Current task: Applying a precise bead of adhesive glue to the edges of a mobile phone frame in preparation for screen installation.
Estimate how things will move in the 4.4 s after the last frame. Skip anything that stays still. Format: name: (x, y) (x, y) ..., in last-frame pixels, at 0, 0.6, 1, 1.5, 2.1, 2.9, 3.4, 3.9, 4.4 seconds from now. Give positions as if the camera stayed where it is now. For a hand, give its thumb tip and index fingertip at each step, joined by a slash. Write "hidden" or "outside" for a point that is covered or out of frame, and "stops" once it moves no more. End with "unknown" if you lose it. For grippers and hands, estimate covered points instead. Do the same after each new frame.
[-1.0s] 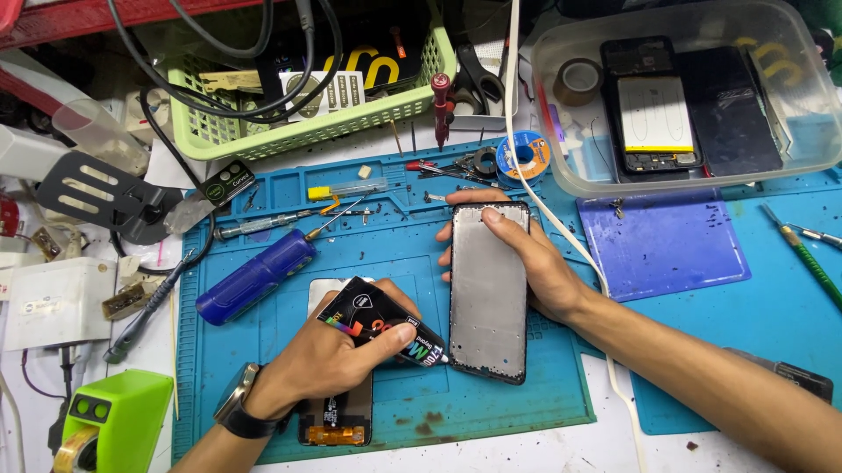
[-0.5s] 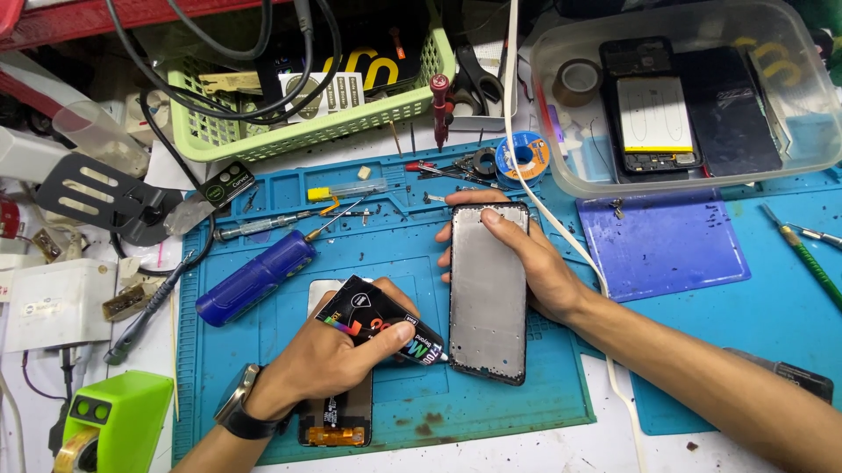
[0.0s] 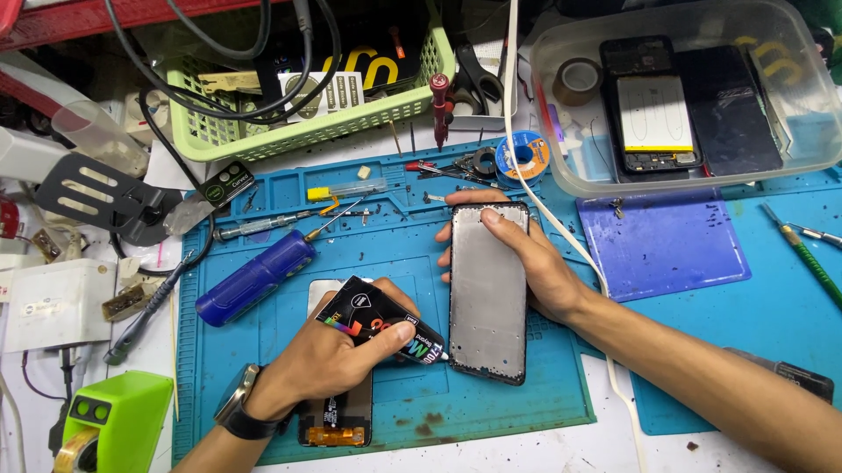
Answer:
black glue tube: (382, 322) (376, 315) (375, 316) (373, 310) (373, 311) (364, 308) stops
phone frame with gray metal plate: (488, 292) (488, 293) (488, 292) (488, 293) (489, 293) (519, 259) stops
white cable: (576, 243) (576, 243) (576, 243) (576, 243) (576, 243) (605, 227) stops
left hand: (411, 324)/(417, 323) (406, 315)/(411, 318) (407, 317)/(414, 317) (403, 310)/(411, 312) (404, 310)/(410, 311) (392, 301)/(394, 298) (396, 300)/(394, 302) (396, 301)/(396, 302) (391, 296)/(392, 298)
right hand: (484, 214)/(446, 201) (484, 214)/(446, 201) (484, 214)/(446, 201) (484, 215)/(446, 201) (484, 214)/(446, 200) (551, 202)/(518, 160) (548, 207)/(516, 162) stops

